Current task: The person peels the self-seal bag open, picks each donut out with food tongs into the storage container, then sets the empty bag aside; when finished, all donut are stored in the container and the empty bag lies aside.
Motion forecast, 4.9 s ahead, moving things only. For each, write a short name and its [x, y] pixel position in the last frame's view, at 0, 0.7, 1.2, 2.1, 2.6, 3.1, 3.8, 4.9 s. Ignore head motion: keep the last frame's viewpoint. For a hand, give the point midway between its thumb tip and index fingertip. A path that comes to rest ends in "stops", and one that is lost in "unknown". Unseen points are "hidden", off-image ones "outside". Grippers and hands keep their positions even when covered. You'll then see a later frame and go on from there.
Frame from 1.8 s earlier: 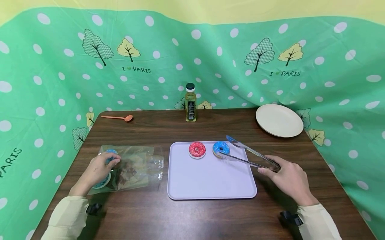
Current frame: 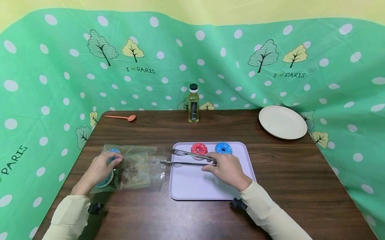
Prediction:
metal food tongs: [189, 159] [175, 161] [162, 163] [143, 167] [134, 168] [129, 169] [128, 168] [142, 165]
blue sprinkled donut with white base: [104, 178] [104, 178] [104, 178] [104, 178] [104, 178] [104, 178] [106, 174] [119, 170]
right hand: [209, 164] [192, 166] [181, 166] [163, 167] [153, 167] [150, 167] [146, 166] [160, 164]

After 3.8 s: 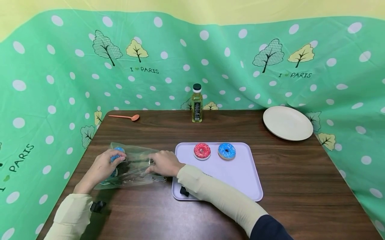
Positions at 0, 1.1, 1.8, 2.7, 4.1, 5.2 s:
metal food tongs: [131, 167] [145, 165] [159, 163] [177, 161] [212, 159] [241, 170]
blue sprinkled donut with white base: [110, 173] [123, 170] [136, 168] [151, 163] [182, 157] [208, 165]
right hand: [149, 166] [164, 164] [178, 163] [195, 163] [232, 165] [261, 177]

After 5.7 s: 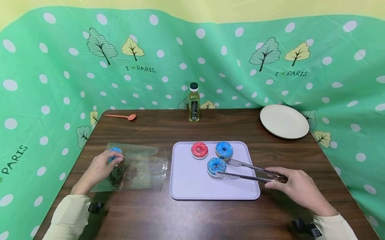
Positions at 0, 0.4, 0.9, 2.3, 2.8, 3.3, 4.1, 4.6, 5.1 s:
metal food tongs: [251, 172] [260, 174] [264, 176] [242, 166] [220, 160] [204, 158] [183, 160] [174, 161] [173, 165]
blue sprinkled donut with white base: [217, 167] [224, 170] [227, 171] stops
right hand: [271, 179] [280, 183] [285, 184] [262, 171] [242, 165] [225, 163] [202, 163] [195, 164] [194, 169]

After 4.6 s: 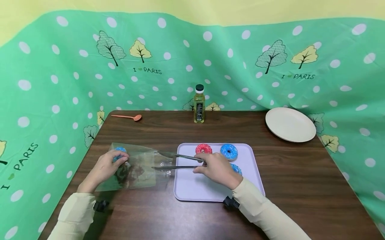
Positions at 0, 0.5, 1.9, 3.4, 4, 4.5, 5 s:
metal food tongs: [179, 162] [178, 166] [158, 164] [139, 159] [138, 159] [138, 159] [147, 161]
right hand: [200, 165] [199, 170] [178, 166] [157, 162] [157, 162] [158, 162] [164, 163]

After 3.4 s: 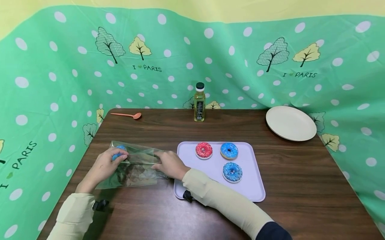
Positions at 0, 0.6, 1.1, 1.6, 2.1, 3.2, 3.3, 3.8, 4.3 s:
metal food tongs: [138, 158] [138, 158] [138, 158] [147, 160] [155, 161] [173, 162] [175, 162] [187, 164] [200, 166]
blue sprinkled donut with golden base: [120, 151] [120, 152] [120, 154] [126, 157] [133, 160] [150, 159] [152, 159] [163, 159] [173, 160]
right hand: [157, 161] [157, 161] [158, 161] [164, 162] [174, 164] [192, 167] [194, 167] [207, 170] [219, 173]

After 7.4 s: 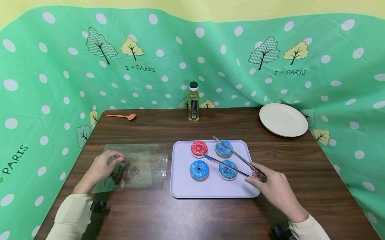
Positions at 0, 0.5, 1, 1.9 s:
metal food tongs: [235, 161] [245, 156] [262, 153] [275, 156]
right hand: [255, 171] [264, 167] [279, 165] [293, 167]

